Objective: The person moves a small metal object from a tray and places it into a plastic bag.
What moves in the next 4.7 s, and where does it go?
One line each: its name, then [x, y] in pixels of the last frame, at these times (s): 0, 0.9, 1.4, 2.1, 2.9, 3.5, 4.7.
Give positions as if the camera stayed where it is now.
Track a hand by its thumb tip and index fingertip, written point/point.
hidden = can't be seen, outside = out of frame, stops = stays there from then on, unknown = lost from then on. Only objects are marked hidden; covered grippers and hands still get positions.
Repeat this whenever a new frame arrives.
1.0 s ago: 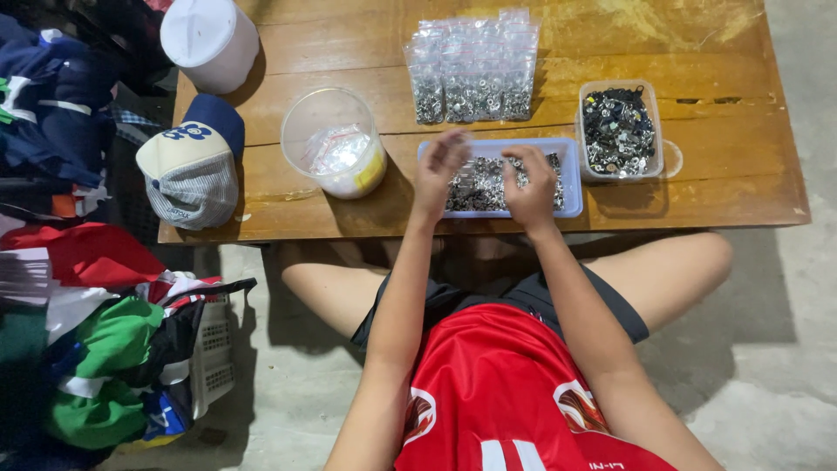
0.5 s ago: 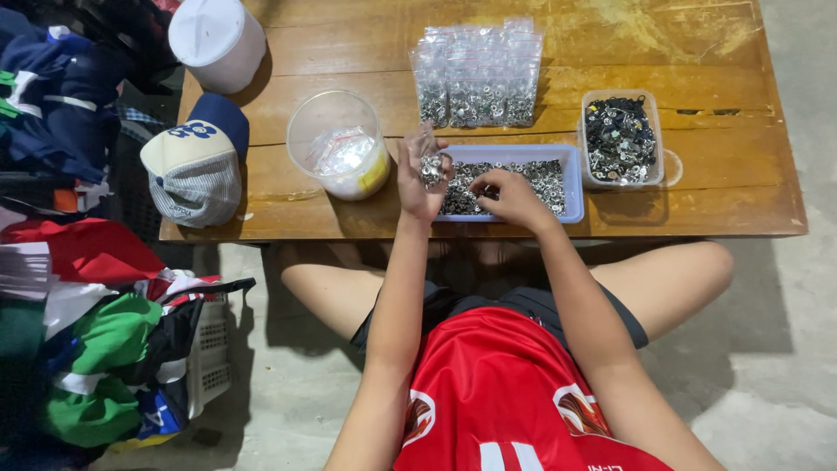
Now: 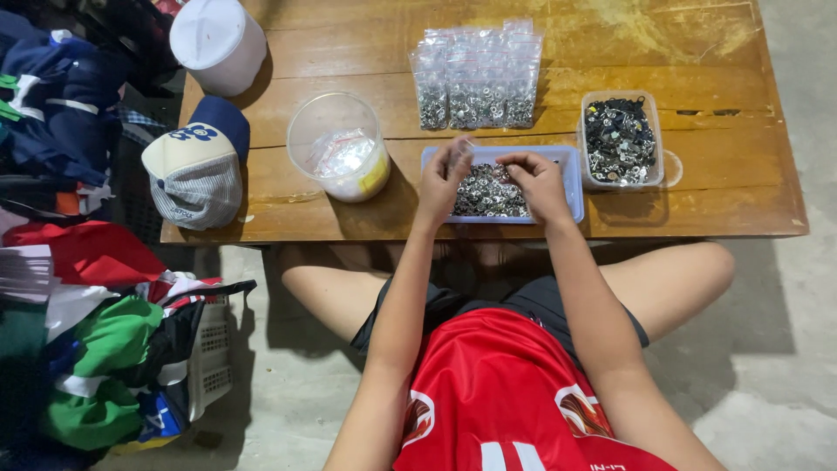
small clear zip bag of metal pieces: [456, 157] [491, 175] [487, 181] [491, 162] [487, 163] [495, 157] [490, 177]
left hand: [469, 158]/[467, 139] [508, 189]/[494, 157] [506, 186]/[494, 159] [485, 167]/[477, 156] [482, 163]/[478, 171] [494, 181]/[485, 160] [477, 163]/[466, 141]
right hand: [508, 165]/[501, 155] [546, 126]/[528, 122] [534, 127]/[514, 124] [480, 182]/[489, 146] [479, 191]/[484, 159] [489, 181]/[495, 162] [485, 171]/[486, 172]

